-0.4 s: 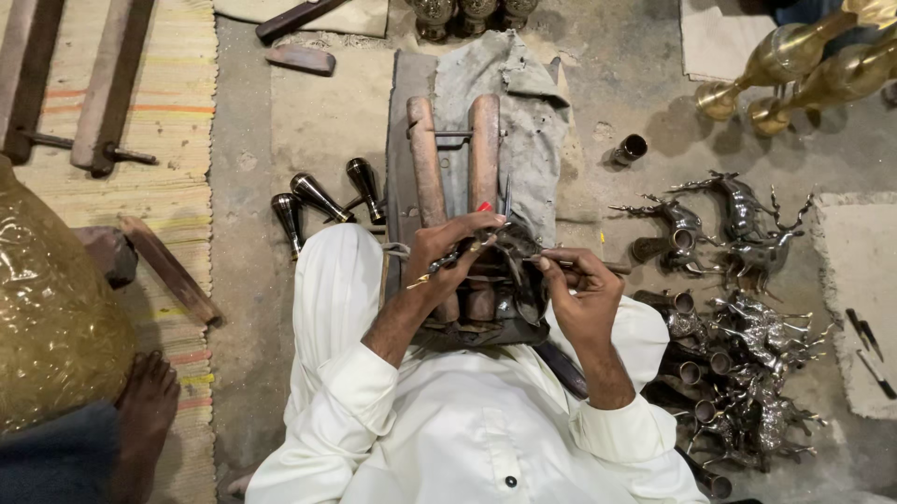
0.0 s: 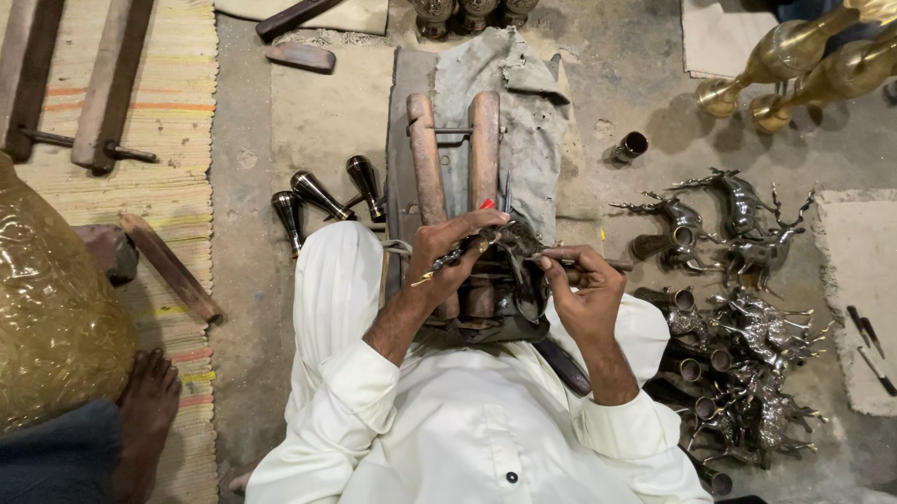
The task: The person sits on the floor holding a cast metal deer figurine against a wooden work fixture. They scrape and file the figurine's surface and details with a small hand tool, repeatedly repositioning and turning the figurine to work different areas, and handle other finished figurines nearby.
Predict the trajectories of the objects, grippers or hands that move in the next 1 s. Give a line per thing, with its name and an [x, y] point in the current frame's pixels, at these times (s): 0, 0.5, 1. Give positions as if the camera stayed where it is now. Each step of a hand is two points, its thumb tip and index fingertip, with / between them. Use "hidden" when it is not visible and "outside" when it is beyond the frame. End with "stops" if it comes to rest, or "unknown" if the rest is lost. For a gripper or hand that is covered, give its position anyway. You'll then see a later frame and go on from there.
left hand: [486, 240]/[501, 215] [493, 238]/[506, 213] [505, 234]/[513, 211]

